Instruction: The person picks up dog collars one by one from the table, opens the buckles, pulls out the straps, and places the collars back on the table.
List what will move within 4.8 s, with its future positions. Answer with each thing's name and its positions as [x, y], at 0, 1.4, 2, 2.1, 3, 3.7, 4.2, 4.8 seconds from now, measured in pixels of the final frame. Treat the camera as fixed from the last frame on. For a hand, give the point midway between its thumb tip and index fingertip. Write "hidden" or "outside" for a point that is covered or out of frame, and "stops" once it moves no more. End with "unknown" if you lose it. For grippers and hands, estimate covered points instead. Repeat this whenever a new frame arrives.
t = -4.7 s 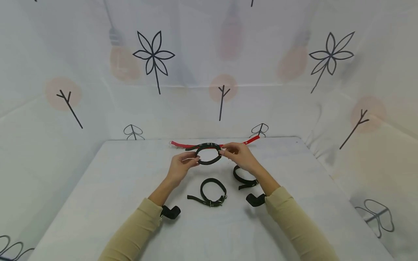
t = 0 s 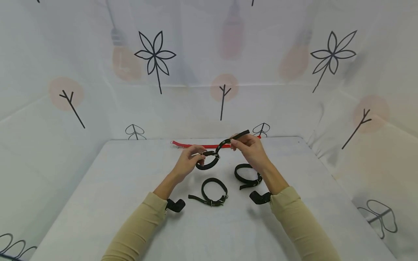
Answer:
left hand: [211, 153] [220, 158] [220, 162] [220, 161] [218, 155] [222, 158] [222, 160] [216, 152]
right hand: [237, 142] [224, 153] [223, 154] [225, 153] [228, 150] [222, 149] [219, 149] [218, 156]

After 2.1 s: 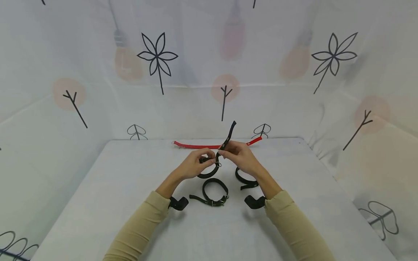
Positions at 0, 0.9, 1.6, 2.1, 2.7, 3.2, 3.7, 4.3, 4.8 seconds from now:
left hand: [222, 161] [219, 156] [223, 158] [223, 160] [217, 152] [216, 154] [212, 148] stops

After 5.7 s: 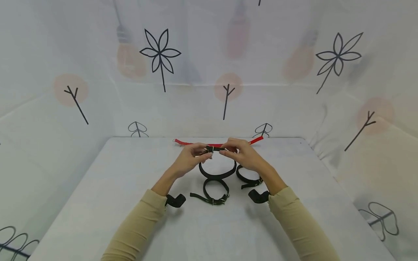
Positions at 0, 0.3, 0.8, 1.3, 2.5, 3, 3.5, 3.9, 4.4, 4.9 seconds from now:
black dog collar: [217, 163] [218, 165] [214, 170] [215, 163] [219, 152] stops
left hand: [217, 153] [220, 158] [204, 145] [188, 145] [181, 151] [183, 149] [185, 148] [185, 147] [180, 148] [190, 151]
right hand: [226, 154] [225, 156] [238, 152] [254, 145] [263, 148] [261, 151] [260, 148] [262, 148] [269, 151] [272, 157]

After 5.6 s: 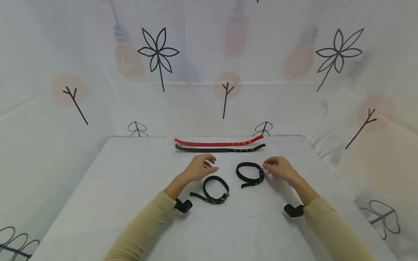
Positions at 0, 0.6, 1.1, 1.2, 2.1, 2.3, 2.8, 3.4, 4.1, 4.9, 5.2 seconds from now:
black dog collar: [250, 173] [250, 174] [249, 175] [248, 174] [234, 156] [234, 158] [233, 159] [233, 162] [229, 156] [229, 149] [226, 150]
left hand: [223, 165] [242, 170] [244, 171] [243, 170] [228, 154] [229, 156] [230, 163] [230, 168] [235, 170] [223, 154] [222, 154]
right hand: [270, 165] [268, 171] [265, 172] [265, 171] [255, 160] [252, 163] [251, 162] [248, 158] [244, 152] stops

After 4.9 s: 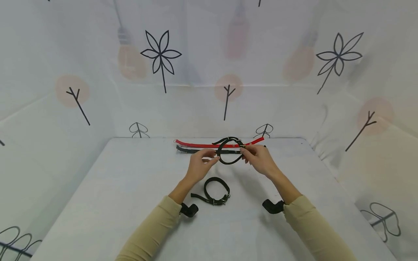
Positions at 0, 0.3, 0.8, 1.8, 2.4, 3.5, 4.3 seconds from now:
black dog collar: [230, 150] [227, 151] [226, 150] [226, 159] [220, 164] [216, 165] [211, 162]
right hand: [246, 152] [244, 153] [243, 154] [240, 154] [233, 160] [230, 160] [227, 156]

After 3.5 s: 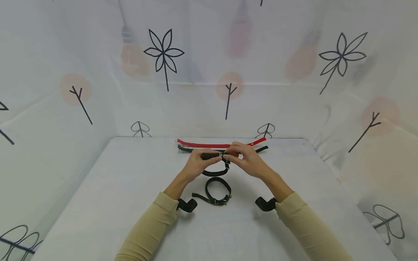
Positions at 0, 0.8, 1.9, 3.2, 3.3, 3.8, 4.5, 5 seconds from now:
black dog collar: [216, 163] [211, 160] [210, 157] [209, 160] [209, 160] [211, 159] [212, 161] [206, 156]
left hand: [226, 157] [221, 154] [215, 152] [222, 158] [222, 158] [221, 153] [225, 158] [216, 150]
right hand: [230, 158] [228, 154] [232, 142] [223, 152] [224, 152] [227, 148] [223, 149] [224, 154]

